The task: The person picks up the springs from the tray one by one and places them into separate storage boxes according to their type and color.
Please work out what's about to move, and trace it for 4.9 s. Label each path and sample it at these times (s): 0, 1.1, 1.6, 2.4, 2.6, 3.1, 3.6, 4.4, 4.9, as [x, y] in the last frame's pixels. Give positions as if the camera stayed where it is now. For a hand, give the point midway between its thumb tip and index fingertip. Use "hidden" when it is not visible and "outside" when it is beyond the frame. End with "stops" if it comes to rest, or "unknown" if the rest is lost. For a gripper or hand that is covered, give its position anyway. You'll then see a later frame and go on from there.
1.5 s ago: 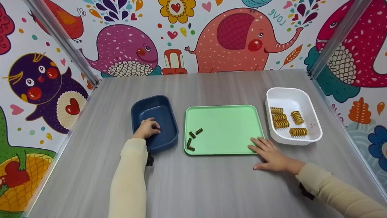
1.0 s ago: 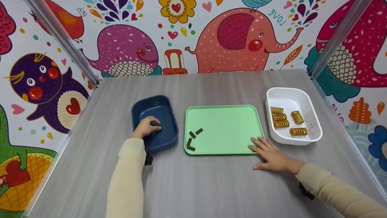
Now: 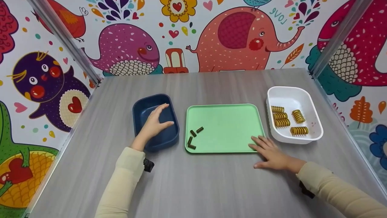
small brown spring: [200, 130] [200, 130] [200, 130] [199, 129] [199, 129] [201, 130] [201, 130] [204, 131] [185, 123]
left hand: [171, 116] [201, 125] [205, 129] [201, 133] [201, 133] [200, 135] [200, 135] [202, 135] [184, 129]

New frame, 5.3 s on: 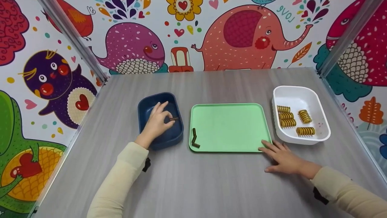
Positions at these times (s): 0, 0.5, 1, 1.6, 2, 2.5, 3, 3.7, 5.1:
small brown spring: [174, 119] [161, 120] [162, 127] [159, 132] stops
left hand: [171, 124] [159, 125] [159, 130] [158, 135] [158, 135] [159, 130] [168, 123] [193, 134] [199, 147]

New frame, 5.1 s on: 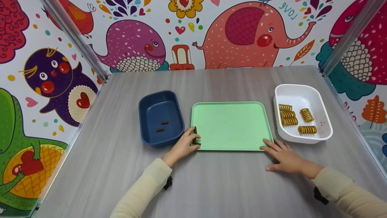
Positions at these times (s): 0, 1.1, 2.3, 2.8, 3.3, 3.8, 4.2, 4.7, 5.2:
small brown spring: [197, 143] [197, 142] [201, 137] [191, 124] [177, 118] [170, 120] [169, 127] [169, 129] [168, 130]
left hand: [200, 145] [201, 148] [205, 141] [194, 128] [180, 122] [173, 125] [171, 131] [170, 134] [174, 126]

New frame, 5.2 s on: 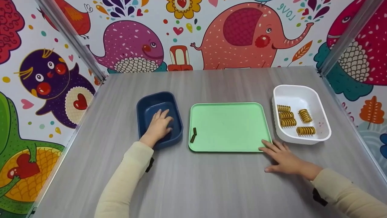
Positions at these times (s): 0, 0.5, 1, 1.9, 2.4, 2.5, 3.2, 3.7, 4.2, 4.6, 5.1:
small brown spring: [195, 131] [195, 131] hidden hidden [201, 130] [202, 130] [209, 130] [216, 130] [222, 130] [224, 129] [226, 129]
left hand: [172, 127] [195, 126] [196, 133] [194, 135] [202, 132] [206, 129] [212, 128] [218, 133] [221, 134] [224, 133] [226, 132]

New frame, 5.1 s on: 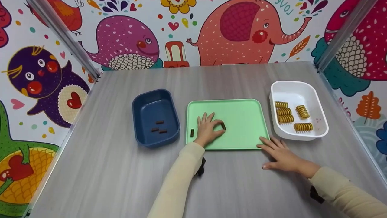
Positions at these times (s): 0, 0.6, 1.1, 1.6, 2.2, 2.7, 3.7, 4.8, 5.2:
small brown spring: [223, 126] [222, 125] [219, 118] [211, 105] [185, 97] [164, 106] [167, 124] [174, 124] [174, 124]
left hand: [224, 129] [223, 129] [220, 123] [212, 109] [185, 101] [163, 110] [167, 129] [180, 112] [198, 122]

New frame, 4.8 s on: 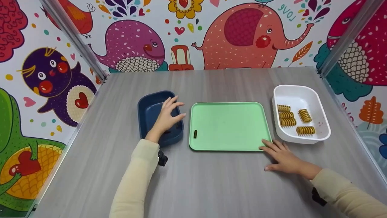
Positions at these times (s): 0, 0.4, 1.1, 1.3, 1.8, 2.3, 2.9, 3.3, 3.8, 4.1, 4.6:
small brown spring: [195, 134] [195, 134] [199, 134] [201, 134] [203, 135] [211, 135] [214, 134] [213, 134] [211, 130] [211, 128] [209, 121]
left hand: [184, 113] [201, 122] [207, 136] [207, 136] [209, 136] [214, 140] [215, 139] [214, 138] [212, 135] [212, 132] [210, 126]

